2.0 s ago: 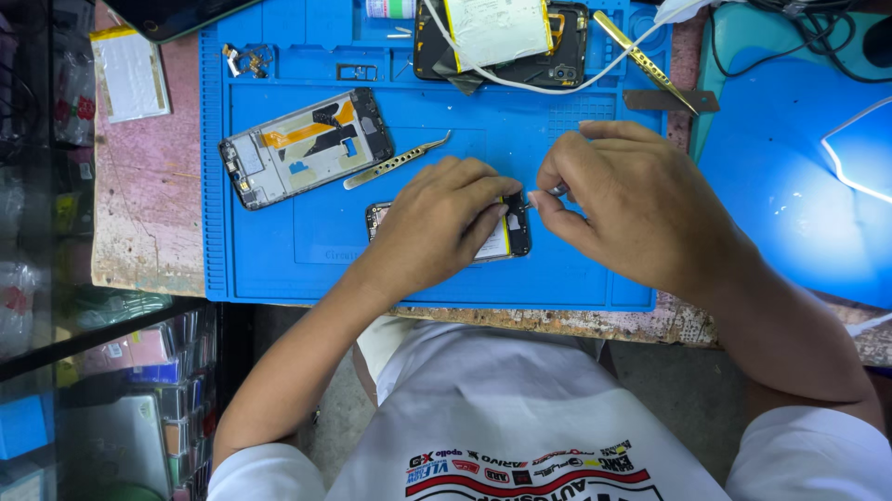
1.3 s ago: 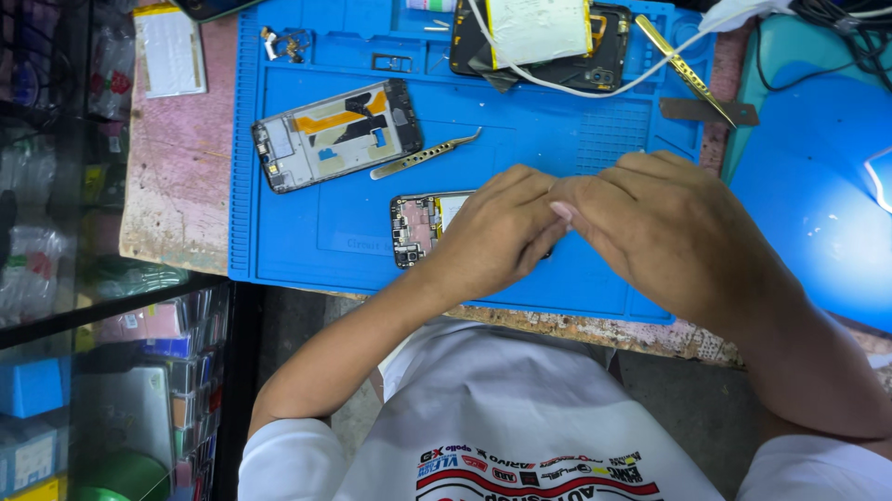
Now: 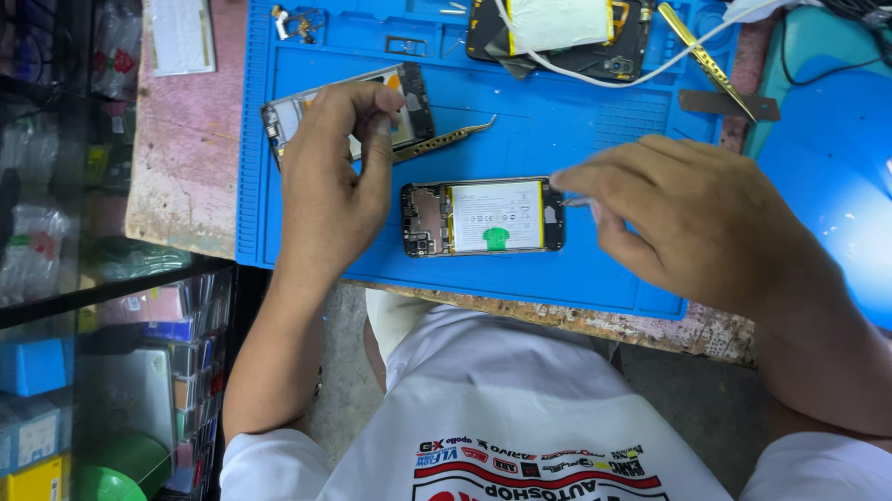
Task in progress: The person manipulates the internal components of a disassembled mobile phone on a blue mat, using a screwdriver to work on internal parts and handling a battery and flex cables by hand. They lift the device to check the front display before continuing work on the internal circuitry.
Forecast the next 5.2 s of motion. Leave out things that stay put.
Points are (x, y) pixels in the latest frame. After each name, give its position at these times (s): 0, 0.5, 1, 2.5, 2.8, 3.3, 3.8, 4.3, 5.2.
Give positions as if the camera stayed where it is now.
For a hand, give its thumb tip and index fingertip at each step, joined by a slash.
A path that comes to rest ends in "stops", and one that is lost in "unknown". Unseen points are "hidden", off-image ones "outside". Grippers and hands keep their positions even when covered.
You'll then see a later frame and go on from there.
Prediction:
opened phone with white battery and green sticker: (482, 217) (482, 217) (482, 217) (498, 202) (495, 201) (454, 193) (454, 193) (446, 195) (462, 206)
precision screwdriver with red cap: (585, 202) (595, 198) (657, 154) (608, 173) (605, 168) (593, 167) (583, 166) (574, 166) (572, 188)
small black plastic speaker cover: (553, 214) (553, 214) (553, 214) (551, 178) (549, 176) hidden hidden hidden hidden
left hand: (380, 121)/(383, 110) (491, 195)/(496, 164) (511, 140)/(509, 132) (521, 235)/(537, 178) (522, 236)/(536, 175) (575, 201)/(576, 168) (565, 205)/(556, 176) (551, 209)/(544, 176) (547, 206)/(541, 184)
right hand: (598, 214)/(574, 184) (594, 210)/(590, 193) (646, 159)/(680, 156) (591, 182)/(614, 166) (584, 180)/(609, 168) (567, 169)/(562, 144) (559, 191)/(549, 150) (573, 165)/(575, 132) (566, 203)/(576, 168)

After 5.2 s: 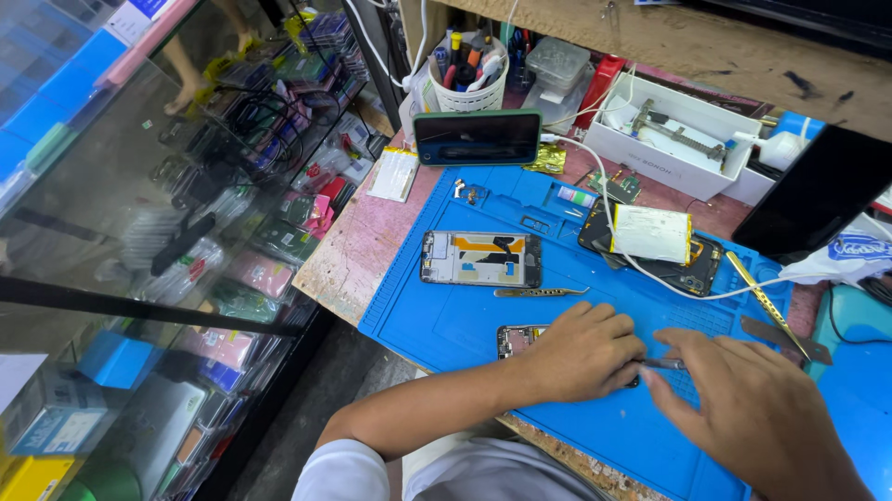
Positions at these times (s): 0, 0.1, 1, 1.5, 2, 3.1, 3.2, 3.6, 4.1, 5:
opened phone with white battery and green sticker: (557, 352) (559, 354) (557, 337) (574, 342) (561, 318) (601, 342) (602, 341) (602, 342) (603, 342) (576, 345)
precision screwdriver with red cap: (669, 363) (660, 361) (706, 357) (733, 354) (706, 357) (715, 360) (714, 360) (713, 358) (712, 361) (695, 352)
left hand: (637, 376)/(637, 357) (637, 377)/(639, 360) (633, 362)/(640, 352) (640, 351)/(642, 345) (649, 355)/(639, 348) (619, 386)/(646, 359) (619, 386)/(644, 358) (617, 384)/(644, 356) (617, 385)/(644, 356) (641, 351)/(640, 338)
right hand: (662, 373)/(676, 350) (667, 370)/(673, 342) (687, 331)/(688, 318) (740, 343)/(759, 330) (711, 364)/(733, 354) (703, 365)/(731, 359) (701, 366)/(732, 361) (701, 363)/(729, 357) (702, 366)/(729, 362) (696, 365)/(712, 359)

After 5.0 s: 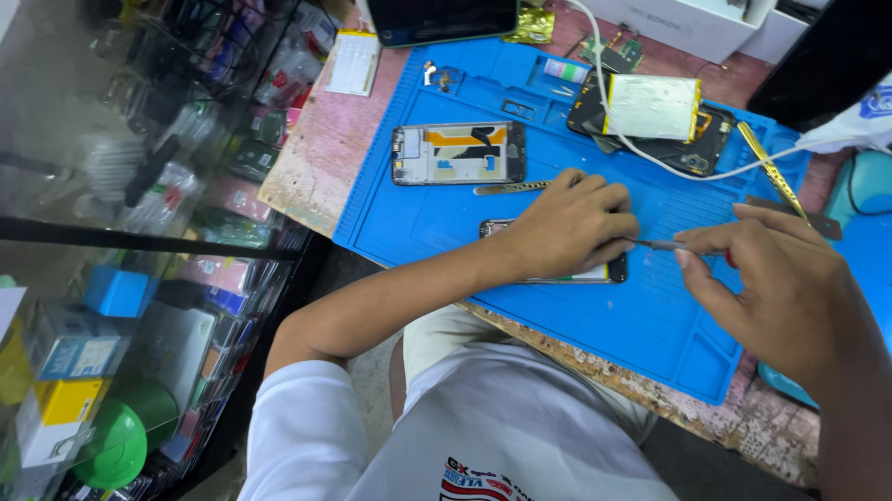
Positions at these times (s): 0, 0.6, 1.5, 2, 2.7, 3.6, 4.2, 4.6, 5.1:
opened phone with white battery and green sticker: (553, 253) (549, 254) (571, 253) (570, 253) (567, 255) (542, 257) (548, 261) stops
precision screwdriver with red cap: (680, 246) (697, 246) (686, 264) (683, 281) (674, 282) hidden hidden hidden hidden
small black plastic speaker cover: (624, 250) (614, 254) (630, 253) (632, 253) (631, 255) (616, 245) (607, 238) (607, 238) (619, 239)
left hand: (625, 251)/(624, 236) (480, 87)/(476, 82) (576, 298)/(603, 256) (580, 297)/(603, 256) (577, 297)/(604, 257) (634, 305)/(629, 278) (632, 307)/(628, 284) (631, 314)/(631, 292) (629, 315)/(635, 282)
right hand: (681, 260)/(699, 251) (684, 247)/(705, 236) (664, 268)/(697, 259) (655, 283)/(691, 278) (652, 286)/(681, 276) (641, 293)/(636, 262) (637, 314)/(636, 286) (635, 294)/(638, 273) (645, 311)/(644, 284)

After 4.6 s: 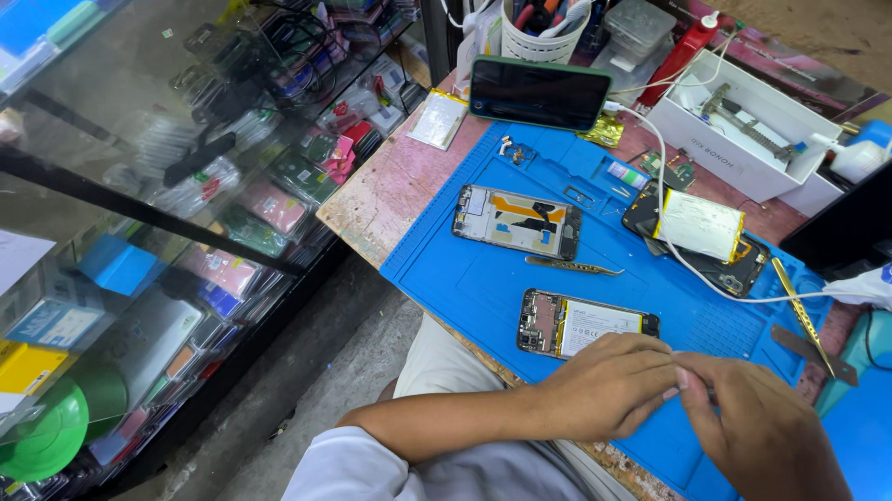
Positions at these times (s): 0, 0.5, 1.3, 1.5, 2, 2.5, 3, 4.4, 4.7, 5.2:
opened phone with white battery and green sticker: (587, 331) (587, 331) (597, 323) (605, 329) (619, 327) (593, 318) (587, 314) (616, 304) (617, 306) (590, 303)
precision screwdriver with red cap: hidden hidden hidden hidden (737, 381) (703, 365) (703, 374) (734, 357) (731, 355) hidden
small black plastic speaker cover: (651, 326) (663, 328) (683, 331) (692, 336) (691, 347) hidden hidden (680, 320) (682, 321) hidden
left hand: (672, 401)/(676, 379) (669, 401)/(682, 371) (672, 388)/(683, 356) (671, 387)/(684, 350) (657, 382)/(677, 331) (656, 377)/(664, 359) (651, 371)/(653, 360) (622, 340)/(656, 324) (623, 339)/(660, 324) (676, 374)/(678, 351)
right hand: (680, 382)/(686, 364) (688, 402)/(693, 375) (706, 392)/(722, 356) (720, 400)/(729, 359) (724, 387)/(738, 354) (689, 377)/(699, 336) (702, 379)/(707, 374) (727, 362)/(755, 364) (723, 363)/(749, 364) (690, 369)/(689, 329)

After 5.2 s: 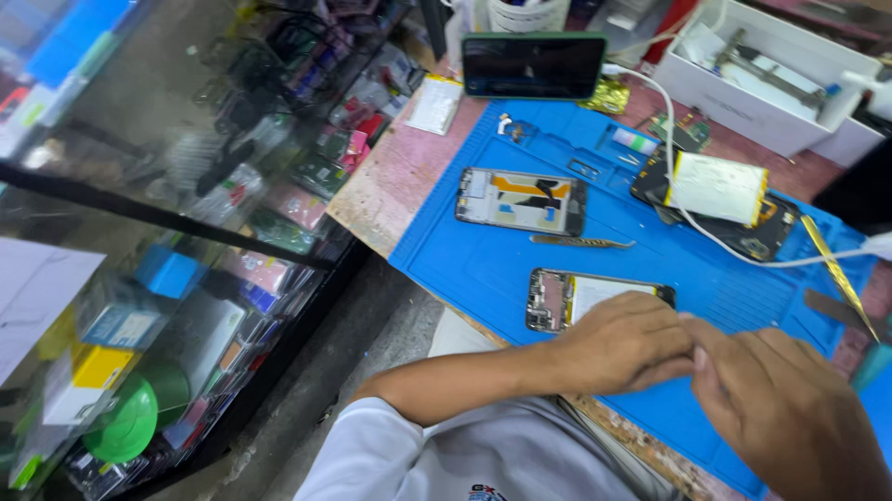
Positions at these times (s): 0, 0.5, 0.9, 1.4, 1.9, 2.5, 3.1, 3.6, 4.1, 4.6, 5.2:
opened phone with white battery and green sticker: (596, 302) (562, 322) hidden hidden hidden (598, 315) (598, 322) (598, 314) (597, 307) (597, 307) (620, 294)
precision screwdriver with red cap: hidden hidden hidden hidden hidden hidden hidden (682, 283) (704, 272) (722, 277) (717, 306)
small black plastic speaker cover: hidden hidden hidden hidden hidden hidden hidden hidden (657, 315) (657, 315) (612, 304)
left hand: (689, 371)/(689, 347) (635, 376)/(658, 345) (615, 378)/(624, 341) (640, 427)/(662, 406) (661, 426)/(682, 413) (650, 380)/(648, 366) (636, 363)/(636, 356) (649, 351)/(635, 340) (588, 157)/(582, 151) (569, 205)/(581, 194) (589, 264)/(591, 213)
right hand: (702, 365)/(697, 323) (672, 362)/(671, 341) (618, 340)/(642, 319) (600, 309)/(611, 319) (651, 311)/(672, 307) (677, 379)/(696, 378) (684, 305)/(696, 255) (666, 299)/(672, 263) (699, 309)/(686, 257) (716, 311)/(715, 264) (664, 326)/(676, 300)

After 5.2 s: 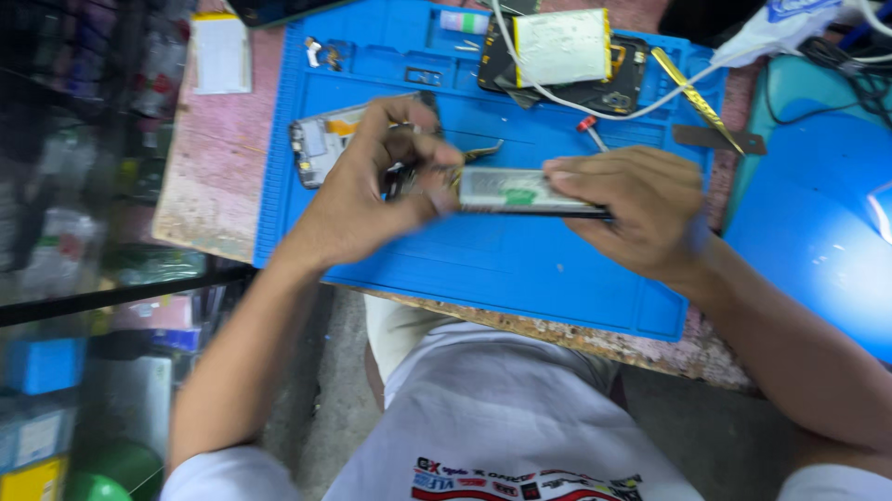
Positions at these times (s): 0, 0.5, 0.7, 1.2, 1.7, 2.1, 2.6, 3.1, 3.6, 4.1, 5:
opened phone with white battery and green sticker: (502, 192) (449, 134) (452, 151) (467, 164) (488, 187) (503, 177) (509, 176) (513, 167) (518, 166) (524, 167) (513, 168)
small black plastic speaker cover: (503, 202) (460, 212) (460, 226) (470, 240) (498, 260) (499, 248) (580, 205) (630, 159) stops
left hand: (447, 183)/(430, 112) (390, 92)/(488, 77) (400, 109)/(488, 98) (420, 130)/(495, 123) (444, 145)/(514, 135) (460, 138)/(537, 136) (460, 142)/(541, 145) (471, 138)/(551, 135) (480, 142)/(554, 139) (479, 137)/(554, 135) (465, 132)/(552, 150)
right hand: (557, 209)/(557, 177) (498, 231)/(479, 207) (500, 245)/(483, 221) (501, 261)/(483, 221) (533, 234)/(524, 216) (522, 260)/(515, 226) (601, 190)/(609, 190) (590, 223)/(591, 211) (559, 241)/(547, 227) (526, 269)/(529, 247) (525, 254)/(538, 237)

